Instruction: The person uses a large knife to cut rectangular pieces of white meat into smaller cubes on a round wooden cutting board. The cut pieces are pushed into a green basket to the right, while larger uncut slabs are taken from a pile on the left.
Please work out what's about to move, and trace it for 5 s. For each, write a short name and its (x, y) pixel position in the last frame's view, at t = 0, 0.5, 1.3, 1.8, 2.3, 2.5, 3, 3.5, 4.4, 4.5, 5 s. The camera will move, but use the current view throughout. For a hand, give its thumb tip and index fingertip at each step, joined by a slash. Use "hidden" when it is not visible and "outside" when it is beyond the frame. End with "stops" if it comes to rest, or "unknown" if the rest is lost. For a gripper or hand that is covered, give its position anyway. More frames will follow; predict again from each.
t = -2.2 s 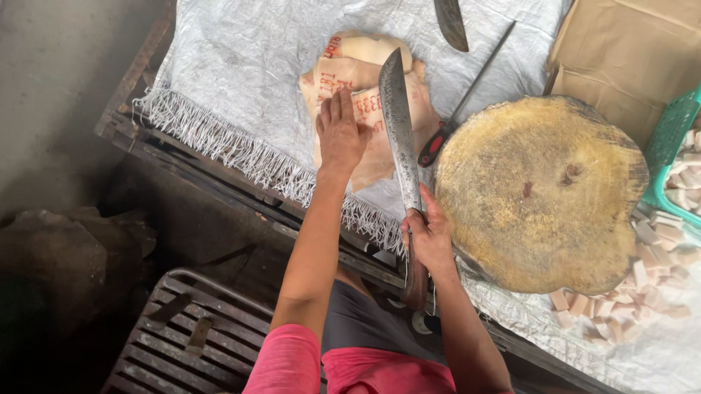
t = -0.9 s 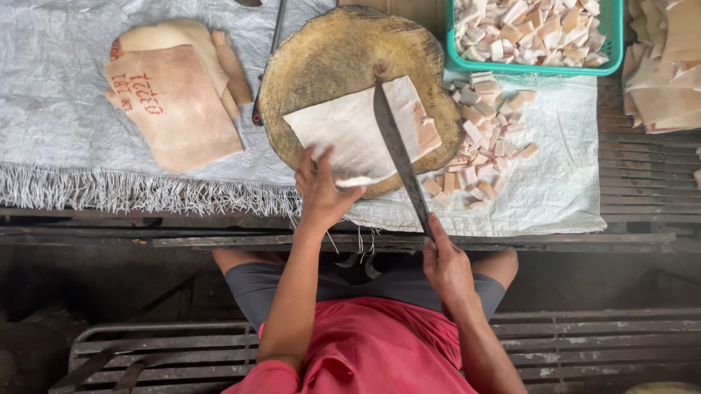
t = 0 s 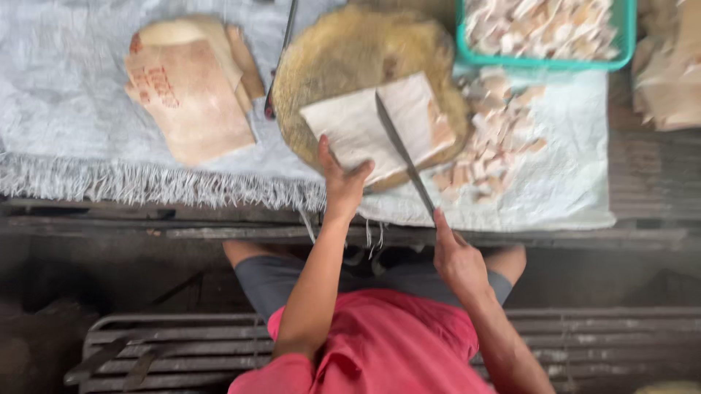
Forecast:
large knife with wooden handle: (406, 160) (412, 163) (392, 151) (449, 140) (492, 147) (483, 148) (485, 148) (491, 142) (409, 146) stops
slab of white pork skin: (375, 129) (373, 144) (378, 155) (367, 134) (441, 107) (439, 106) (453, 110) (465, 112) (370, 151) (370, 149) (377, 147)
left hand: (372, 162)/(324, 133) (355, 186)/(317, 156) (365, 198)/(322, 172) (355, 143)/(333, 90) (423, 126)/(394, 74) (436, 142)/(380, 97) (441, 123)/(422, 88) (460, 104)/(447, 83) (340, 147)/(326, 139) (342, 147)/(327, 139) (349, 149)/(335, 144)
right hand: (439, 240)/(440, 209) (439, 246)/(447, 218) (424, 233)/(426, 200) (448, 216)/(466, 184) (475, 220)/(499, 194) (469, 219)/(491, 194) (471, 213)/(492, 188) (475, 209)/(497, 184) (432, 230)/(439, 200) (432, 229)/(438, 199) (432, 222)/(438, 189)

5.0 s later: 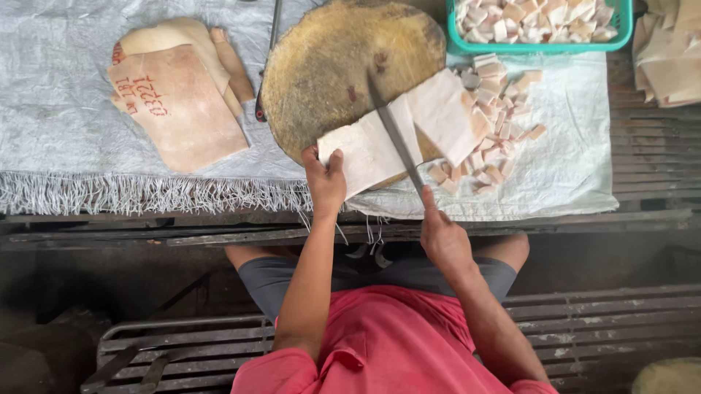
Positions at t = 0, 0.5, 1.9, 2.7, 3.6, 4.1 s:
large knife with wooden handle: (399, 142) (405, 135) (395, 141) (369, 140) (378, 144) (374, 135)
left hand: (339, 152)/(324, 148) (345, 144)/(327, 133) (344, 153)/(331, 143) (352, 149)/(330, 135) (357, 151)/(333, 123) (351, 145)/(342, 135)
right hand: (426, 220)/(430, 186) (429, 220)/(436, 187) (421, 218)/(421, 188) (409, 223)/(408, 193) (420, 225)/(418, 188) (413, 214)/(413, 180)

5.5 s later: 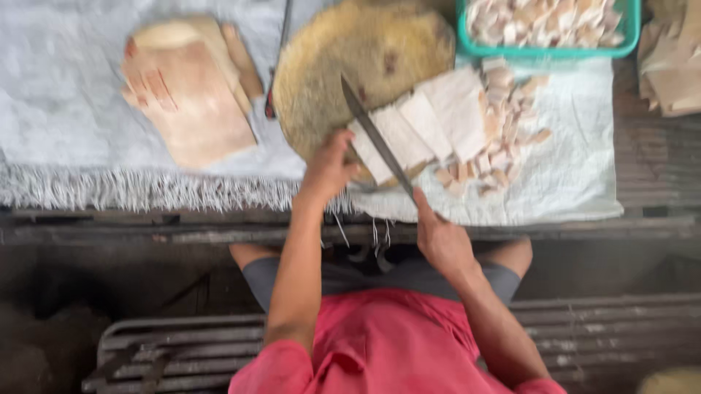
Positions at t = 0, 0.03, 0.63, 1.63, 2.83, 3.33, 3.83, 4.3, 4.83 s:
large knife with wooden handle: (377, 140) (380, 147) (468, 138) (436, 125) (481, 112) (486, 119) (486, 120) (477, 122) (431, 124)
half slab of white pork skin: (458, 111) (458, 111) (458, 111) (458, 111) (466, 103) (466, 107) (469, 110) (437, 112) (408, 133)
bunch of stamped pork skin strips: hidden hidden (431, 142) (393, 120) (348, 79) stops
left hand: (360, 171)/(355, 140) (364, 175)/(362, 141) (397, 168)/(441, 128) (394, 139)/(405, 82) (450, 118)/(429, 77) (454, 124)/(432, 71) (459, 126)/(433, 89) (417, 134)/(406, 126) (386, 159)/(373, 138)
right hand: (422, 223)/(423, 190) (420, 224)/(422, 190) (461, 210)/(481, 182) (434, 186)/(450, 155) (464, 178)/(489, 153) (468, 184)/(493, 158) (468, 183)/(492, 158) (467, 194)/(486, 164) (452, 212)/(462, 179)

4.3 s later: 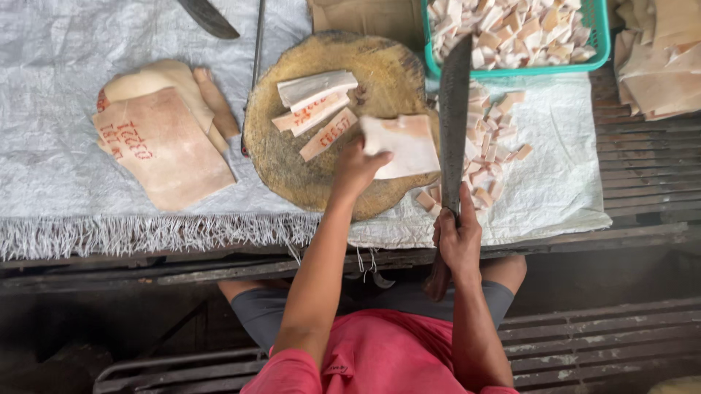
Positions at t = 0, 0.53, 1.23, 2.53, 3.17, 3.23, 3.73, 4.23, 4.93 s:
large knife with wooden handle: (452, 140) (404, 147) (406, 151) (392, 155) (399, 160) (404, 154) (415, 141) (383, 153) (413, 154)
half slab of white pork skin: (400, 146) (363, 182) (375, 182) (385, 186) (390, 191) (390, 185) (380, 180) (364, 183) (376, 169)
left hand: (394, 154)/(383, 145) (363, 183)/(349, 162) (360, 186)/(355, 170) (371, 161)/(359, 144) (373, 162)/(365, 150) (372, 163)/(367, 151) (369, 155)/(360, 143) (349, 158)/(342, 146) (383, 165)/(365, 146)
right hand: (448, 214)/(465, 182) (432, 234)/(439, 202) (434, 235)/(439, 205) (427, 240)/(428, 210) (435, 242)/(438, 207) (439, 241)/(441, 207) (433, 228)/(443, 196) (422, 247)/(425, 214) (435, 238)/(443, 204)

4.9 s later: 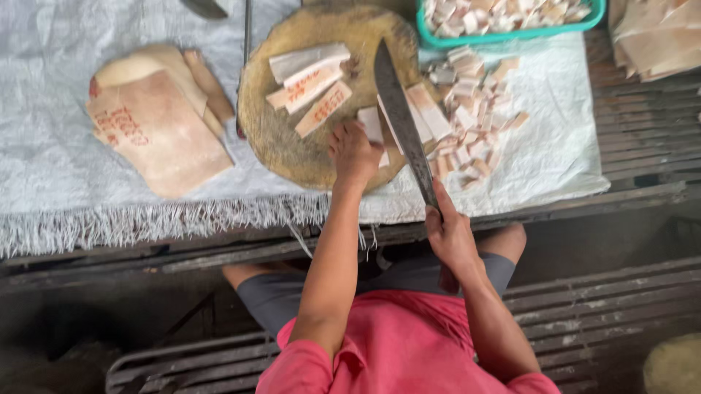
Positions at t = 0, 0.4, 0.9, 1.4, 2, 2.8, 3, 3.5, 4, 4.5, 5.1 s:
large knife with wooden handle: (407, 131) (450, 126) (465, 129) (461, 129) (408, 127) (425, 142) (426, 135) (416, 122) (431, 128) (419, 127) (431, 117)
bunch of pork skin strips: (425, 114) (415, 124) (426, 130) (407, 122) (322, 98) (318, 102) stops
pork skin strip: hidden hidden hidden hidden hidden (377, 133) (396, 134) (380, 149) stops
left hand: (378, 146)/(360, 128) (382, 143)/(403, 112) (397, 146)/(431, 102) (387, 133)/(395, 122) (301, 104)/(298, 61) (379, 130)/(376, 115) (383, 154)/(391, 150) (350, 170)/(356, 160) (343, 167)/(359, 158) (345, 164)/(362, 157) (346, 160)/(365, 157)
right hand: (433, 213)/(439, 179) (455, 205)/(470, 172) (459, 202)/(477, 173) (453, 199)/(474, 170) (415, 197)/(428, 164) (435, 213)/(447, 179) (437, 214)/(449, 181) (448, 220)/(455, 188) (463, 223)/(466, 193) (451, 229)/(458, 196) (447, 227)/(464, 203)

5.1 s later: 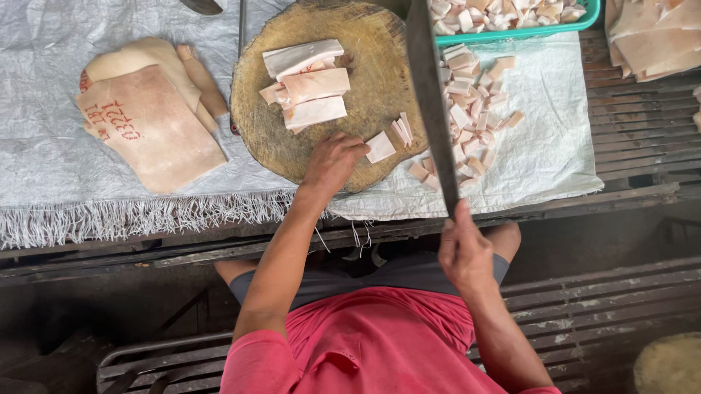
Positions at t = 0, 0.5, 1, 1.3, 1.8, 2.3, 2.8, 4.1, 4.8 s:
large knife with wooden handle: (434, 109) (400, 137) (384, 169) (462, 129) (426, 130) (352, 142) (382, 165) (453, 97) (398, 138)
bunch of pork skin strips: (315, 93) (315, 93) (315, 93) (315, 93) (315, 93) (323, 112) (322, 119) stops
pork skin strip: (315, 112) (315, 112) (323, 112) (332, 116) (360, 128) (316, 150) (309, 157) (380, 146) (389, 146)
left hand: (347, 153)/(367, 150) (358, 157)/(361, 154) (320, 129)/(316, 109) (322, 132)/(315, 110) (352, 153)/(360, 142) (291, 163)/(300, 146) (282, 165)/(285, 153) (361, 169)/(352, 144) (373, 162)/(369, 143)
right hand: (450, 223)/(467, 198) (434, 242)/(435, 208) (431, 246)/(432, 212) (470, 212)/(480, 184) (444, 217)/(454, 185) (427, 199)/(413, 173) (463, 201)/(438, 177) (463, 210)/(479, 188) (434, 220)/(437, 187)

